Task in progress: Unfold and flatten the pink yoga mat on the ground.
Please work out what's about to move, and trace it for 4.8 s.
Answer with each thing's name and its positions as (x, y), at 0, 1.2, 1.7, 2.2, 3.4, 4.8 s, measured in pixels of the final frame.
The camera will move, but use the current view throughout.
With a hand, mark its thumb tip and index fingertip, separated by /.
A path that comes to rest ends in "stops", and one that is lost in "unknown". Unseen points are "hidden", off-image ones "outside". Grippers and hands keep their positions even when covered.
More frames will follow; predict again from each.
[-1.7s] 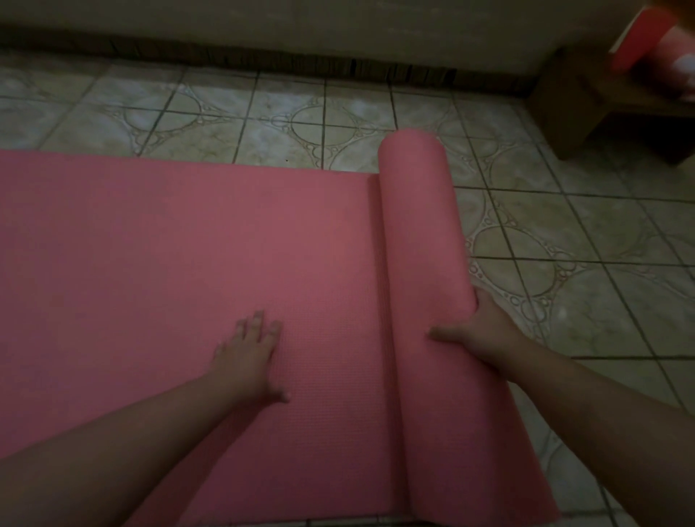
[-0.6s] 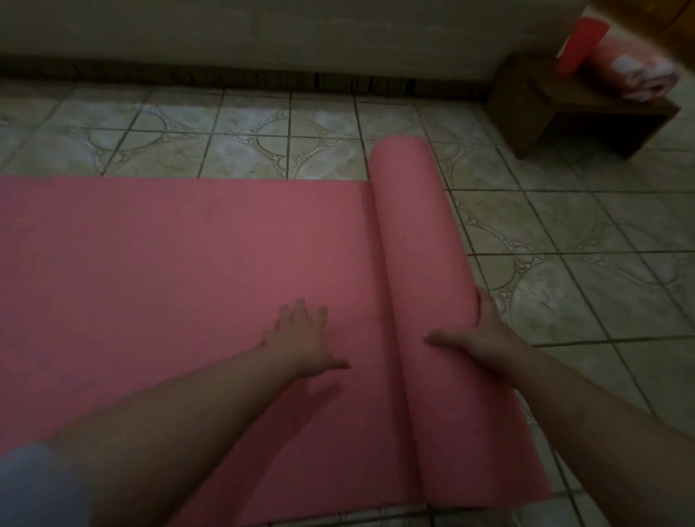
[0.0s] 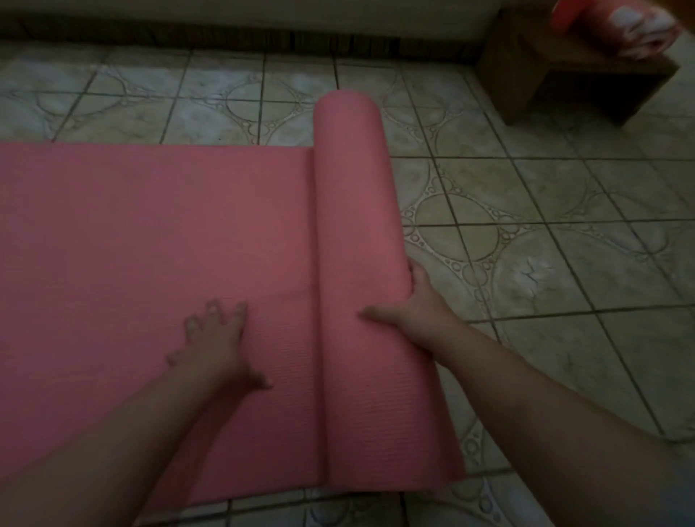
pink yoga mat: (233, 304) (246, 306) (262, 304) (268, 299) (282, 301) (331, 304)
left hand: (274, 383)/(240, 299) (306, 386)/(276, 309) (313, 375)/(276, 309) (372, 396)/(341, 315) (351, 389)/(321, 311) (405, 396)/(389, 321)
right hand: (359, 313)/(401, 255) (398, 312)/(435, 264) (455, 275)/(482, 280) (428, 314)/(471, 269) (407, 349)/(469, 270) (458, 327)/(482, 287)

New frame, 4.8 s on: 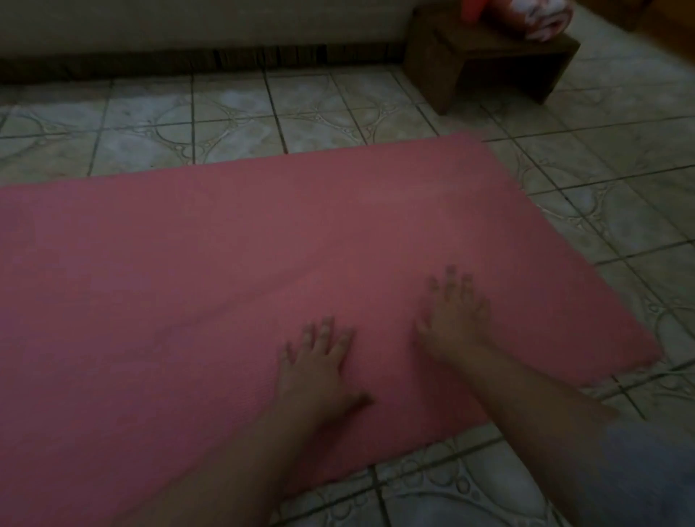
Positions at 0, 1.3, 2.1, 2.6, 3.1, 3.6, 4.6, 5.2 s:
pink yoga mat: (288, 315) (178, 347) (196, 350) (201, 344) (208, 345) (209, 339) (202, 336) (194, 342)
left hand: (373, 394)/(349, 322) (116, 506)/(67, 415) (156, 386)/(119, 320) (188, 374)/(152, 317) (152, 413)/(111, 336) (146, 417)/(102, 345) (125, 422)/(77, 347) (135, 415)/(85, 345)
right hand: (416, 316)/(434, 274) (232, 428)/(301, 329) (194, 392)/(228, 313) (229, 388)/(263, 305) (255, 383)/(283, 302) (268, 395)/(297, 312) (274, 393)/(299, 309) (277, 389)/(292, 307)

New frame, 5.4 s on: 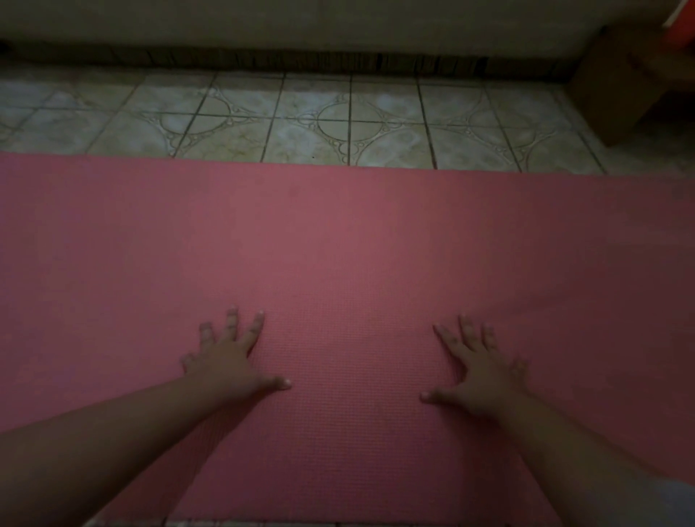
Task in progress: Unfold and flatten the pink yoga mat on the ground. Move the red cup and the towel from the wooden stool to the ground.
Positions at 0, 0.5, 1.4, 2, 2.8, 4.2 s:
pink yoga mat: (347, 331) (355, 334) (445, 270) stops
left hand: (294, 382)/(261, 309) (304, 376)/(266, 306) (404, 282)/(383, 253) unknown
right hand: (420, 397)/(442, 319) (402, 392)/(428, 323) (558, 314)/(565, 305) unknown

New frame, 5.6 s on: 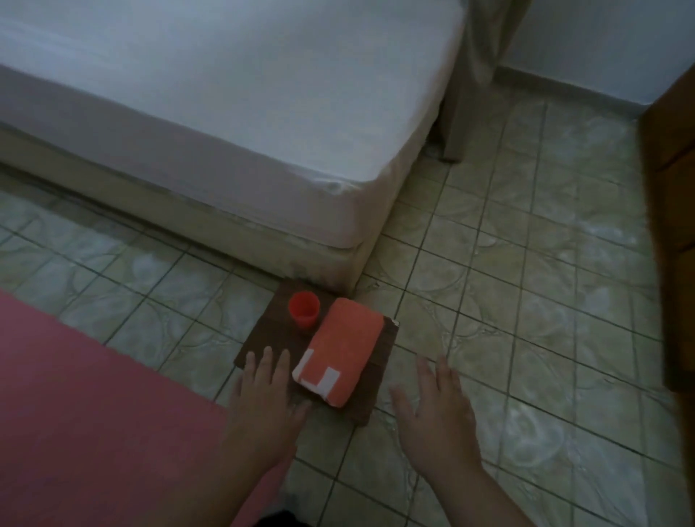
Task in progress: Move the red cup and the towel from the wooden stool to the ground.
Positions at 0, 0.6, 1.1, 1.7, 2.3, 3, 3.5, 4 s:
red plastic cup: (305, 311) (305, 311) (284, 306) (207, 307) (184, 312) (173, 315) stops
folded orange and white towel: (339, 351) (339, 351) (339, 351) (339, 351) (339, 351) (281, 339) (273, 339) (191, 331)
left hand: (311, 390)/(281, 340) (318, 330)/(289, 285) (296, 318)/(275, 289) (217, 315)/(194, 291) (195, 319)/(180, 307) (252, 324)/(250, 304) (261, 343)/(262, 316) (178, 343)/(183, 302)
right hand: (393, 378)/(422, 348) (322, 333)/(345, 311) (298, 331)/(320, 306) (262, 316)/(282, 293) (266, 316)/(284, 294) (279, 323)/(310, 306) (273, 332)/(301, 312) (194, 332)/(237, 297)

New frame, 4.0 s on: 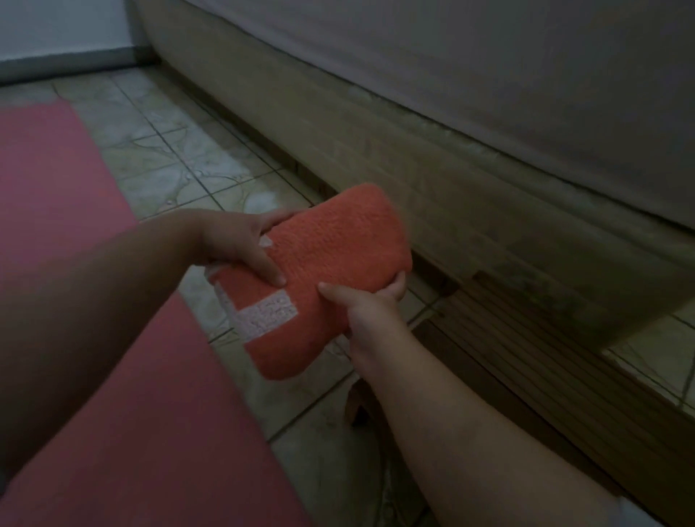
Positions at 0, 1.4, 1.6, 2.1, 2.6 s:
folded orange and white towel: (315, 277) (314, 326) stops
left hand: (279, 292)/(317, 226) (329, 379)/(323, 328) (329, 379)/(326, 326) (341, 378)/(337, 327) (346, 379)/(334, 323)
right hand: (313, 288)/(397, 267) (320, 328)/(355, 326) (321, 304)/(352, 303) (342, 289)/(349, 285) (356, 292)/(351, 289)

